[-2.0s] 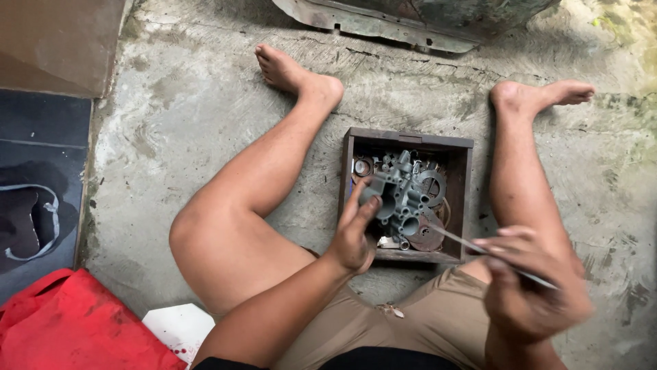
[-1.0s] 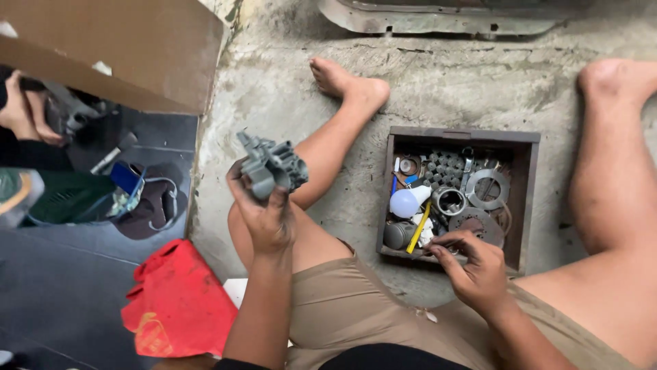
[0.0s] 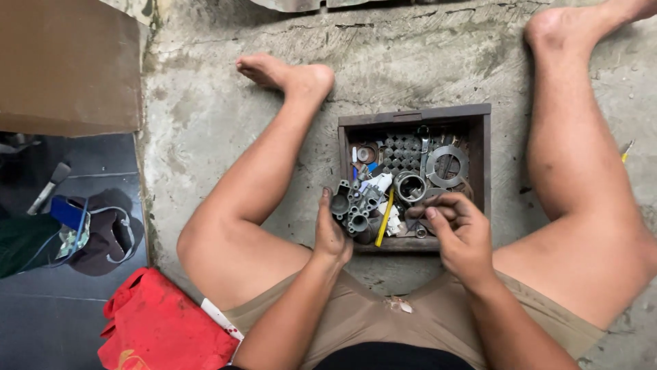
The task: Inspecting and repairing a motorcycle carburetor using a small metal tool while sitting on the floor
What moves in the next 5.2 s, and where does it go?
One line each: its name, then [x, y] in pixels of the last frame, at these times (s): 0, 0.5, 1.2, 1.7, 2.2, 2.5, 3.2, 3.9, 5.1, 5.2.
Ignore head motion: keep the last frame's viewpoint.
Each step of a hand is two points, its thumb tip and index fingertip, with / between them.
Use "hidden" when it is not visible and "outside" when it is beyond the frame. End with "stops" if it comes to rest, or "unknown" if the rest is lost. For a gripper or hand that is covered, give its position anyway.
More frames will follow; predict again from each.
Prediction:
grey metal carburetor body: [354, 208] [373, 214] [386, 213] [388, 217] [388, 215] [388, 217] [387, 217] [386, 218] [391, 224] [390, 225]
thin metal rod tool: [436, 209] [458, 196] [431, 208] [451, 190] [426, 198] [424, 202] [408, 204] [401, 210] hidden hidden
left hand: [318, 194]/[337, 186] [341, 208]/[358, 206] [364, 195]/[379, 209] [364, 198]/[380, 213] [365, 192]/[381, 215] [368, 192]/[382, 215] [376, 189]/[380, 218] [380, 190]/[385, 214] [382, 198]/[391, 216] [380, 199]/[392, 213]
right hand: [432, 211]/[428, 203] [444, 197]/[458, 196] [427, 213]/[436, 200] [444, 185]/[435, 183] [404, 195]/[398, 186] [403, 204]/[404, 192] [398, 199]/[396, 199] [391, 202]/[388, 202] [394, 210]/[390, 207] [393, 211]/[387, 205]

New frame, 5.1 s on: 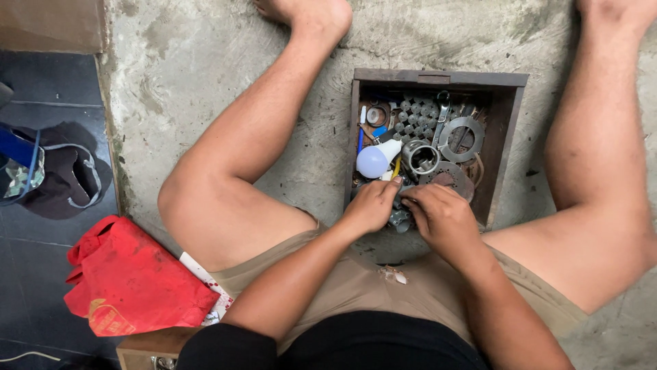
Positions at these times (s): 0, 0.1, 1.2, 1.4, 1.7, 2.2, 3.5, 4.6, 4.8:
thin metal rod tool: hidden hidden hidden hidden hidden [470, 177] [429, 181] [428, 186] [428, 187]
left hand: [393, 181]/[399, 199] [392, 181]/[400, 196] [400, 182]/[404, 205] [402, 182]/[404, 205] [400, 184]/[405, 202] [392, 170]/[386, 195] [402, 175]/[400, 181] [409, 191]/[388, 194] [410, 192]/[388, 194]
right hand: [410, 200]/[406, 197] [407, 201]/[403, 194] [401, 200]/[410, 199] [402, 196]/[412, 197] [397, 201]/[412, 200] [487, 175]/[486, 170] [435, 174]/[433, 172] [439, 178]/[440, 180] [437, 177]/[438, 180]

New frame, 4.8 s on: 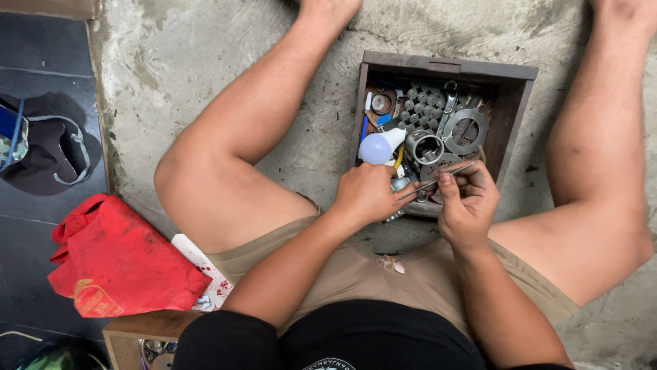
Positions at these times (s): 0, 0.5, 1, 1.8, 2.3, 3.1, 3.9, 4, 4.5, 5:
grey metal carburetor body: [399, 195] [399, 196] [401, 196] [403, 196] [403, 196] [404, 195] [405, 195] [406, 195] [414, 205] [440, 245]
thin metal rod tool: [435, 181] [434, 181] [433, 181] [441, 180] [440, 179] [436, 181] [443, 177] [443, 177] [477, 172] [509, 256]
left hand: [415, 185]/[391, 187] [415, 186]/[392, 186] [416, 186]/[395, 184] [419, 187]/[396, 185] [419, 188]/[395, 185] [419, 187]/[396, 186] [422, 189]/[395, 189] [422, 191]/[395, 191] [414, 176]/[400, 203] [445, 206]/[433, 229]
right hand: [446, 172]/[445, 175] [443, 172]/[443, 175] [441, 174]/[441, 176] [450, 171]/[450, 172] [449, 171]/[450, 173] [445, 172]/[445, 175] [454, 168]/[454, 170] [455, 168]/[456, 170] [473, 176]/[498, 161] [483, 241]/[522, 256]

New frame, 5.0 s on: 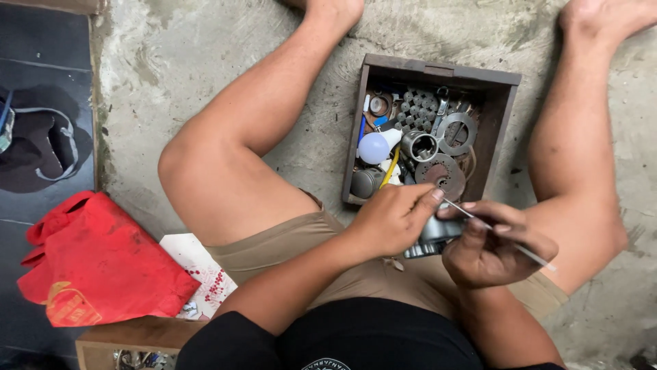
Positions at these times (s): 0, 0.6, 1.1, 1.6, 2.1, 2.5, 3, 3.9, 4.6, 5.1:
grey metal carburetor body: [433, 232] [442, 229] [435, 242] [445, 242] [444, 238] [441, 234] stops
thin metal rod tool: [497, 233] [501, 269] [505, 304] [499, 311] [482, 337] [478, 332] stops
left hand: [437, 194]/[426, 219] [427, 214]/[454, 201] [416, 224]/[415, 231] [424, 233]/[434, 230] [420, 229]/[419, 235] [420, 226]/[424, 224] [418, 227]/[410, 232] [419, 226]/[418, 226] [418, 226]/[417, 228] [419, 229]/[422, 223]
right hand: [474, 221]/[509, 233] [481, 248]/[517, 271] [490, 302]/[527, 306] [463, 288]/[491, 295] [455, 324]/[478, 331] [451, 318]/[475, 326] [449, 318]/[469, 323] [448, 315]/[466, 321] stops

